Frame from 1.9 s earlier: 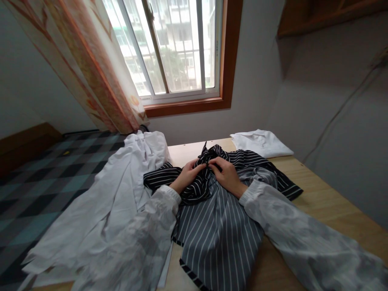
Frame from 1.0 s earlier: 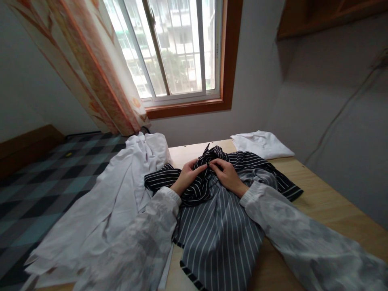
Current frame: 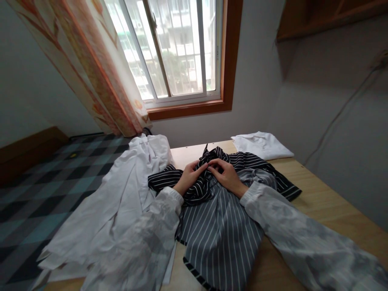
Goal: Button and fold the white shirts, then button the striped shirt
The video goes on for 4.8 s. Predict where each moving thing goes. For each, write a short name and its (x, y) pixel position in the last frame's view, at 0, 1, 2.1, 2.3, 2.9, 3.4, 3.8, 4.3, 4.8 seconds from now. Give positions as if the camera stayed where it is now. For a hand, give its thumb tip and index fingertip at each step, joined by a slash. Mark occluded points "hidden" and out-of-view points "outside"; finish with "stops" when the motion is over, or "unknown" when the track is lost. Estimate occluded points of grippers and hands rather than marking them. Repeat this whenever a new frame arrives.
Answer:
black and white striped shirt: (218, 202) (219, 202) (218, 202) (218, 202) (219, 202) (219, 201) (218, 201) (218, 194) (216, 190)
left hand: (210, 165)/(208, 167) (210, 167)/(206, 173) (208, 165)/(207, 167) (208, 165)/(207, 168) (211, 169)/(210, 169) (204, 159)/(206, 164) (191, 169)/(186, 165) (169, 145)/(170, 150) (154, 138)/(152, 137)
right hand: (208, 167)/(208, 167) (211, 166)/(211, 169) (208, 169)/(207, 165) (208, 169)/(207, 167) (211, 168)/(212, 173) (220, 154)/(219, 158) (238, 163)/(240, 159) (256, 139)/(255, 139) (256, 132)/(259, 127)

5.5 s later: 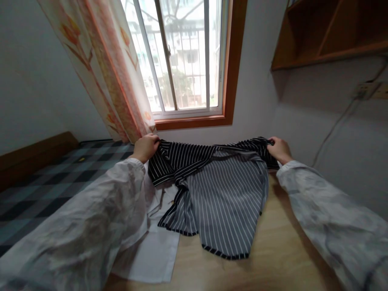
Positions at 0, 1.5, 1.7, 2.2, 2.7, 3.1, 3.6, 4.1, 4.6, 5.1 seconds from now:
left hand: (162, 142)/(162, 143) (212, 175)/(208, 172) (209, 175)/(211, 173) (209, 172)/(210, 176) (211, 176)/(208, 174) stops
right hand: (268, 145)/(266, 142) (223, 173)/(224, 173) (224, 168)/(224, 170) (219, 172)/(222, 174) (222, 172)/(221, 174) (219, 163)/(220, 166) (216, 176)/(221, 175) (223, 171)/(223, 173) (226, 169)/(227, 169) (214, 171)/(212, 172)

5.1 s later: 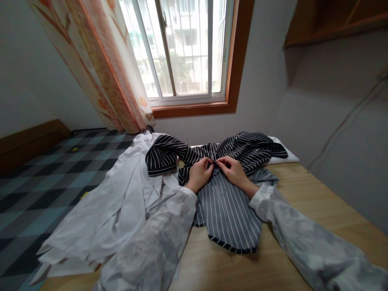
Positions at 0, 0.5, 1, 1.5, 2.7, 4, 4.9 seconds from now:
left hand: (213, 165)/(212, 164) (215, 165)/(215, 165) (215, 165)/(216, 164) (218, 165)/(216, 167) (214, 166)/(216, 165) (215, 166)/(216, 166) (207, 170)/(201, 174)
right hand: (218, 162)/(215, 163) (217, 164)/(216, 166) (217, 165)/(216, 165) (218, 167)/(216, 167) (217, 167)/(216, 167) (218, 166)/(217, 167) (233, 174)/(229, 171)

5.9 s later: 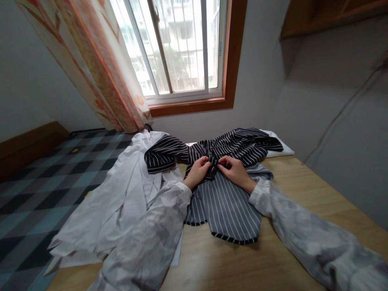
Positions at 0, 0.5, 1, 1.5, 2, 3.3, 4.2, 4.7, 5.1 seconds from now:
right hand: (218, 163)/(219, 163) (220, 162)/(220, 161) (219, 165)/(214, 166) (217, 166)/(215, 163) (217, 165)/(214, 163) (219, 166)/(214, 166) (219, 166)/(215, 168) (219, 165)/(216, 167) (229, 162)/(229, 160)

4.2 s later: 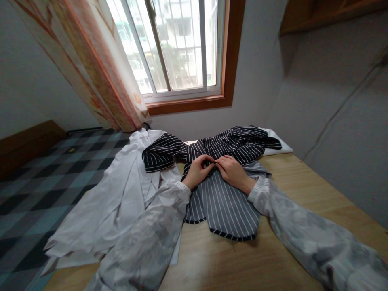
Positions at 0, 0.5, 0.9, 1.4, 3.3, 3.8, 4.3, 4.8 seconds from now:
left hand: (215, 165)/(214, 162) (215, 164)/(215, 161) (210, 169)/(204, 161) (191, 165)/(189, 165) (171, 149)/(162, 145) (147, 121)/(147, 126) unknown
right hand: (217, 165)/(213, 166) (218, 163)/(215, 165) (228, 160)/(228, 159) (238, 163)/(242, 167) unknown

